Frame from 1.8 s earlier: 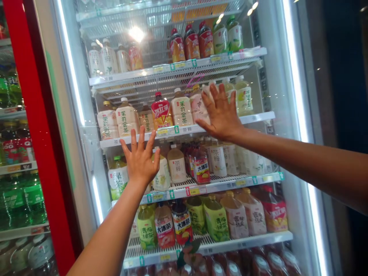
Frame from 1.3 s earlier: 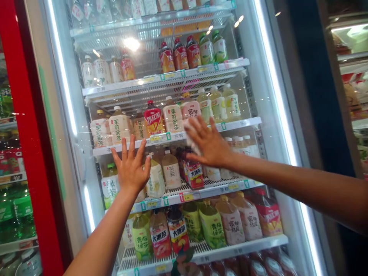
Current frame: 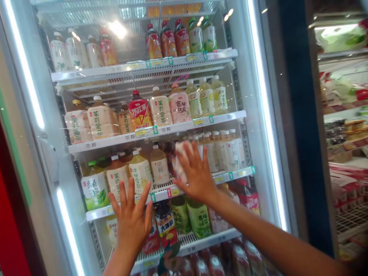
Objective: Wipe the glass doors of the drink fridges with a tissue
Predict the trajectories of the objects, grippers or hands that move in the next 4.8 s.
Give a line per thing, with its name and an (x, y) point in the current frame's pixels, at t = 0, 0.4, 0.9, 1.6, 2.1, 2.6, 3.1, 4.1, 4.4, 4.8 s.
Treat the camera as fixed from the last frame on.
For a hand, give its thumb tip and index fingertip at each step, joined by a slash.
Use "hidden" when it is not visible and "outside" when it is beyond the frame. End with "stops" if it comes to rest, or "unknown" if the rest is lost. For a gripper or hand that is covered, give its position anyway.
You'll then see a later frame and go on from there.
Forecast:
white tissue: (182, 157) (219, 147) (250, 171) (208, 100) (147, 93) (129, 109) (163, 155) (215, 104) (200, 158) (184, 206)
left hand: (150, 198)/(149, 180) (190, 195)/(192, 175) (215, 190)/(220, 170) (162, 171)/(167, 148) (127, 166)/(120, 144) (114, 174)/(106, 151) (140, 172)/(135, 148) (182, 159)/(190, 137) (174, 173)/(180, 152) (166, 209)/(165, 192)
right hand: (172, 184)/(175, 155) (204, 181)/(215, 153) (237, 190)/(248, 164) (198, 134)/(200, 101) (138, 121)/(134, 87) (131, 146)/(123, 113) (172, 173)/(161, 147) (201, 139)/(203, 108) (195, 178)/(190, 147) (177, 221)/(173, 193)

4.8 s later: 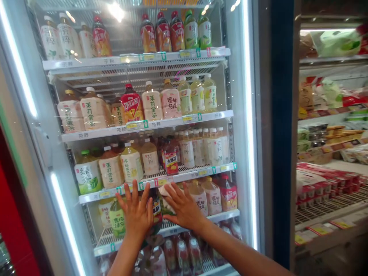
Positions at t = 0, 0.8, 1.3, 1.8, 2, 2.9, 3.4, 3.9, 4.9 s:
white tissue: (167, 196) (168, 210) (177, 204) (190, 194) (196, 168) (226, 157) (177, 185) (168, 210) (167, 204)
right hand: (159, 209)/(157, 184) (158, 213)/(159, 195) (170, 204)/(170, 189) (184, 200)/(187, 185) (187, 187)/(193, 168) (210, 171)/(225, 154) (166, 201)/(174, 182) (158, 216)/(161, 196) (162, 211)/(162, 194)

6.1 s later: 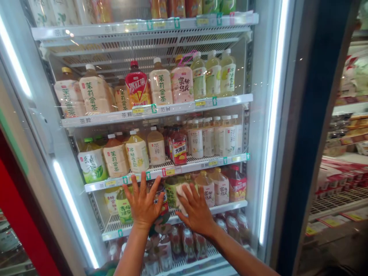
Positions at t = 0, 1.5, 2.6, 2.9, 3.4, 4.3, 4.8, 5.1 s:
white tissue: (183, 195) (181, 145) (164, 156) (176, 121) (179, 154) (210, 179) (231, 118) (192, 120)
left hand: (162, 191)/(158, 177) (161, 190)/(158, 177) (161, 191)/(158, 178) (161, 191)/(158, 178) (160, 190)/(158, 177) (182, 187)/(183, 169) (194, 147)/(205, 123) (161, 133)/(164, 104)
right hand: (175, 200)/(175, 183) (171, 169)/(178, 147) (169, 177)/(159, 153) (166, 156)/(165, 126) (170, 180)/(173, 151) (199, 183)/(207, 162) (212, 133)/(229, 103) (177, 130)/(188, 91)

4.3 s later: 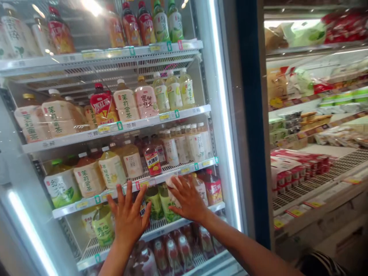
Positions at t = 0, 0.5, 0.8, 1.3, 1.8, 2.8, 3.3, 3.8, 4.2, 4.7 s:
white tissue: (174, 189) (183, 132) (147, 137) (97, 112) (70, 111) (77, 96) (9, 6) outside outside outside
left hand: (149, 201)/(143, 184) (154, 162)/(157, 140) (120, 152)/(116, 128) (77, 155)/(68, 133) (58, 167)/(43, 145) (51, 90)/(36, 49) outside outside outside outside
right hand: (166, 194)/(168, 174) (171, 146)/(178, 120) (138, 147)/(137, 114) (86, 137)/(88, 107) (61, 140)/(60, 106) (71, 114)/(67, 93) outside outside outside outside

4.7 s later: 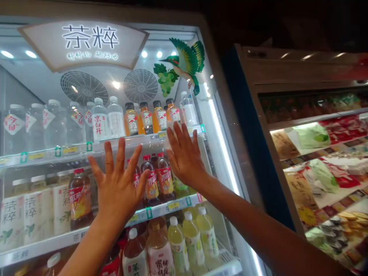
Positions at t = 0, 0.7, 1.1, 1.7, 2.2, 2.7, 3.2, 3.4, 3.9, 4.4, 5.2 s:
white tissue: (173, 142) (139, 124) (89, 131) (34, 176) (60, 147) (86, 174) (155, 178) (167, 178) (173, 180) (146, 175) (36, 207)
left hand: (145, 170)/(140, 145) (93, 172)/(90, 146) (46, 185)/(43, 159) outside (21, 197)/(10, 170) (56, 206)/(40, 182) (113, 205)/(105, 180) (128, 203)/(123, 178) (132, 205)/(128, 181) (95, 214)/(86, 189) outside
right hand: (168, 157)/(168, 133) (125, 151)/(132, 121) (73, 166)/(78, 129) (16, 205)/(23, 163) (38, 192)/(50, 148) (76, 202)/(78, 158) (151, 208)/(145, 172) (162, 209)/(159, 170) (167, 209)/(164, 173) (129, 203)/(133, 166) (17, 246)/(22, 198)

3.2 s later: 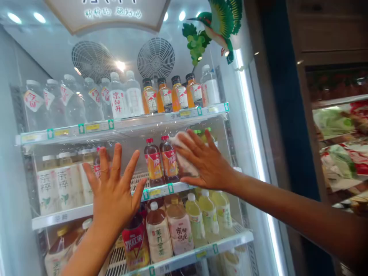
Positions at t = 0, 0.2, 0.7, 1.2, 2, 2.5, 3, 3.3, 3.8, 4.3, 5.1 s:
white tissue: (185, 152) (196, 152) (203, 155) (177, 148) (72, 176) (70, 180) (107, 189) (138, 173) (196, 148) (201, 166) (136, 193)
left hand: (142, 177)/(137, 152) (156, 176)/(155, 150) (159, 178)/(160, 153) (126, 185)/(119, 160) (44, 209)/(18, 186) (39, 214)/(12, 191) (78, 203)/(61, 179) (111, 192)/(98, 167) (156, 174)/(152, 147) (169, 180)/(166, 154) (92, 211)/(76, 187)
right hand: (179, 181)/(175, 145) (191, 182)/(189, 144) (195, 182)/(194, 147) (158, 176)/(164, 139) (60, 209)/(59, 167) (57, 214)/(59, 174) (102, 216)/(98, 178) (129, 201)/(129, 163) (178, 165)/(189, 133) (192, 185)/(199, 152) (122, 213)/(126, 181)

